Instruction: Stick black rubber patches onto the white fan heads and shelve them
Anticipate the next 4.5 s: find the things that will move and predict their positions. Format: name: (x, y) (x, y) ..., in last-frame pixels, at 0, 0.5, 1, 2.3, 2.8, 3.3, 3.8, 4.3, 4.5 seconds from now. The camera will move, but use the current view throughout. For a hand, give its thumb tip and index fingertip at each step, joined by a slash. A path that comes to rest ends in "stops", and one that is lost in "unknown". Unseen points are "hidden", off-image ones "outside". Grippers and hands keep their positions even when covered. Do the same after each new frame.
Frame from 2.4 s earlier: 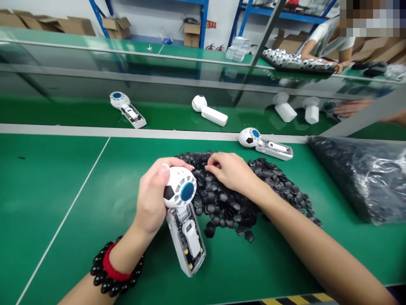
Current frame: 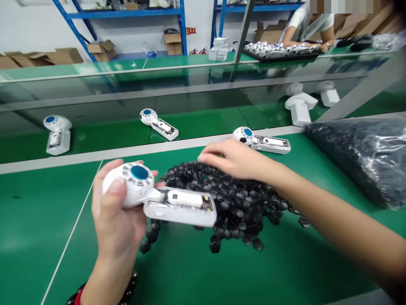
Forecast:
white soccer-ball handheld fan: (159, 197) hidden (172, 267) (256, 91) (322, 108) stops
white soccer-ball handheld fan: (159, 124) (159, 124) (159, 124) (159, 124) (195, 116) hidden (160, 265) hidden hidden
left hand: (128, 175)/(126, 167) (176, 204)/(188, 184) (176, 201)/(187, 181) unknown
right hand: (200, 167)/(200, 171) (206, 170)/(204, 172) (186, 250)/(185, 209) (243, 114)/(244, 106) (190, 128)/(195, 131) (214, 164)/(210, 168) (206, 166)/(205, 168) (179, 233)/(174, 215) (173, 268)/(172, 209)

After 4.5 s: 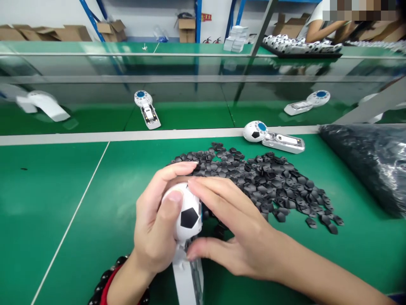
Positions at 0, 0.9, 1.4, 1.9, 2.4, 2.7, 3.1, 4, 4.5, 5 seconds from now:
white soccer-ball handheld fan: (273, 137) (273, 137) (265, 135) (195, 194) (200, 235) (198, 237) (183, 247) hidden (206, 170) (291, 98)
white soccer-ball handheld fan: (147, 109) (147, 109) (147, 109) (147, 109) (147, 109) (147, 109) (147, 109) (147, 109) (147, 109) (227, 103)
left hand: (178, 185)/(193, 170) (115, 157)/(115, 123) (189, 170)/(185, 161) (200, 198)/(169, 140) (194, 176)/(210, 176) (194, 182)/(203, 173) (190, 192)/(185, 159) (193, 212)/(207, 188) (159, 157)/(153, 136) (192, 177)/(198, 181)
right hand: (185, 248)/(187, 190) (169, 243)/(171, 161) (242, 134)/(242, 120) (214, 139)/(216, 146) (224, 156)/(224, 156) (222, 151)/(223, 155) (198, 234)/(192, 196) (190, 263)/(186, 205) (209, 195)/(206, 141) (230, 112)/(232, 105)

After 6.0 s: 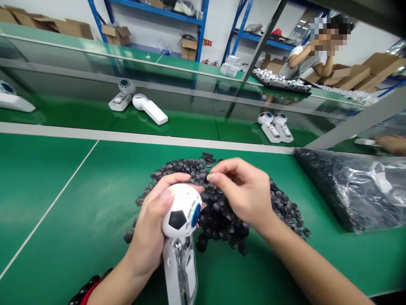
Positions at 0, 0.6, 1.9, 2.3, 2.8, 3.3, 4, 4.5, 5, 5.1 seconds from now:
white soccer-ball handheld fan: (181, 239) hidden hidden hidden (255, 115) stops
white soccer-ball handheld fan: (150, 108) (150, 108) (150, 108) (150, 108) (150, 108) (129, 149) (194, 234) (192, 237) (179, 235) (180, 235)
left hand: (180, 183)/(187, 179) (177, 186)/(193, 183) (171, 196)/(191, 190) (129, 155)/(144, 144) (178, 177)/(185, 167) (103, 142)/(111, 128) (190, 187)/(191, 181) (187, 181)/(191, 180) (176, 181)/(188, 176) (176, 182)/(189, 176)
right hand: (208, 173)/(207, 175) (179, 256)/(184, 191) (174, 249)/(176, 198) (170, 250)/(174, 167) (210, 118)/(214, 113) (191, 141)/(174, 161) (206, 171)/(206, 169) (196, 186)/(189, 188) (183, 242)/(178, 194) (183, 238)/(178, 194)

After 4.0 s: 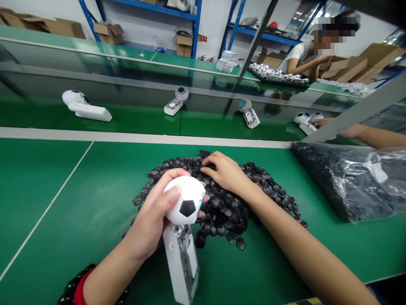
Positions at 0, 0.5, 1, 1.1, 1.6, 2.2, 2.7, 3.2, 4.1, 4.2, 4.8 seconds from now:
white soccer-ball handheld fan: (183, 230) (179, 233) (166, 231) (166, 231) (157, 235) (163, 265) (247, 110) (252, 106) stops
white soccer-ball handheld fan: (176, 101) (176, 101) (176, 101) (176, 101) (176, 101) (176, 101) (176, 101) (213, 76) (183, 241) (182, 245) (182, 240)
left hand: (183, 184)/(186, 179) (181, 179)/(186, 178) (170, 179)/(182, 173) (170, 180)/(183, 174) (166, 190)/(189, 183) (158, 189)/(178, 182) (160, 178)/(169, 170) (170, 176)/(176, 178) (180, 194)/(193, 179) (179, 189)/(193, 177) (178, 184)/(192, 176)
right hand: (203, 168)/(203, 167) (189, 184)/(182, 185) (178, 239)/(171, 192) (179, 236)/(172, 193) (177, 229)/(168, 197) (166, 241)/(162, 199) (235, 120)/(238, 117) (199, 106)/(202, 104) (215, 163)/(215, 164) (215, 163)/(215, 163) (198, 181)/(184, 184)

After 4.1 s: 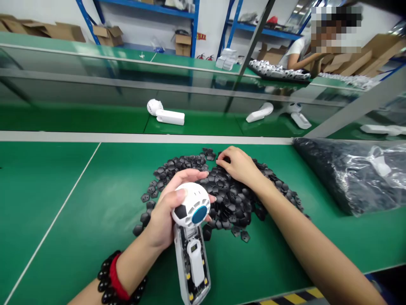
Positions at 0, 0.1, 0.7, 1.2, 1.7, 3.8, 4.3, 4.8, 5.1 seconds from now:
white soccer-ball handheld fan: (191, 236) (191, 239) (193, 234) (186, 238) (189, 240) hidden (291, 108) (299, 125) (299, 125)
white soccer-ball handheld fan: (166, 114) (166, 114) (166, 114) (166, 114) (166, 114) (166, 114) (166, 114) (240, 103) (154, 178)
black pentagonal rubber patch: hidden hidden (202, 184) (192, 194) (191, 200) hidden hidden hidden hidden
left hand: (188, 190)/(198, 177) (187, 185)/(199, 175) (185, 181)/(197, 174) (182, 181)/(196, 177) (180, 207)/(195, 187) unknown
right hand: (218, 162)/(218, 163) (218, 162)/(218, 162) (203, 178)/(191, 181) (198, 213)/(184, 197) (195, 236)/(189, 205) unknown

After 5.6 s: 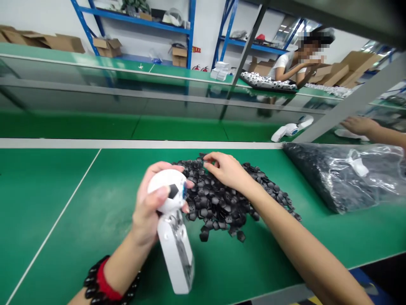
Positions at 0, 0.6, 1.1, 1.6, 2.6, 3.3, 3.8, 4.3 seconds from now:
white soccer-ball handheld fan: (172, 222) (185, 230) (182, 237) (181, 240) (179, 247) (181, 244) (180, 247) (182, 250)
black pentagonal rubber patch: hidden (192, 189) (184, 194) hidden hidden hidden hidden hidden
left hand: (171, 187)/(169, 171) (180, 189)/(194, 172) (174, 195)/(192, 176) (182, 220)/(196, 190) (174, 214)/(191, 202) (180, 208)/(193, 193) (179, 211)/(194, 202) (178, 211)/(196, 203)
right hand: (205, 166)/(202, 166) (197, 187)/(194, 192) (186, 242)/(182, 198) (188, 231)/(182, 201) (175, 246)/(174, 189) (179, 236)/(181, 182) (178, 240)/(180, 183) (177, 242)/(177, 190)

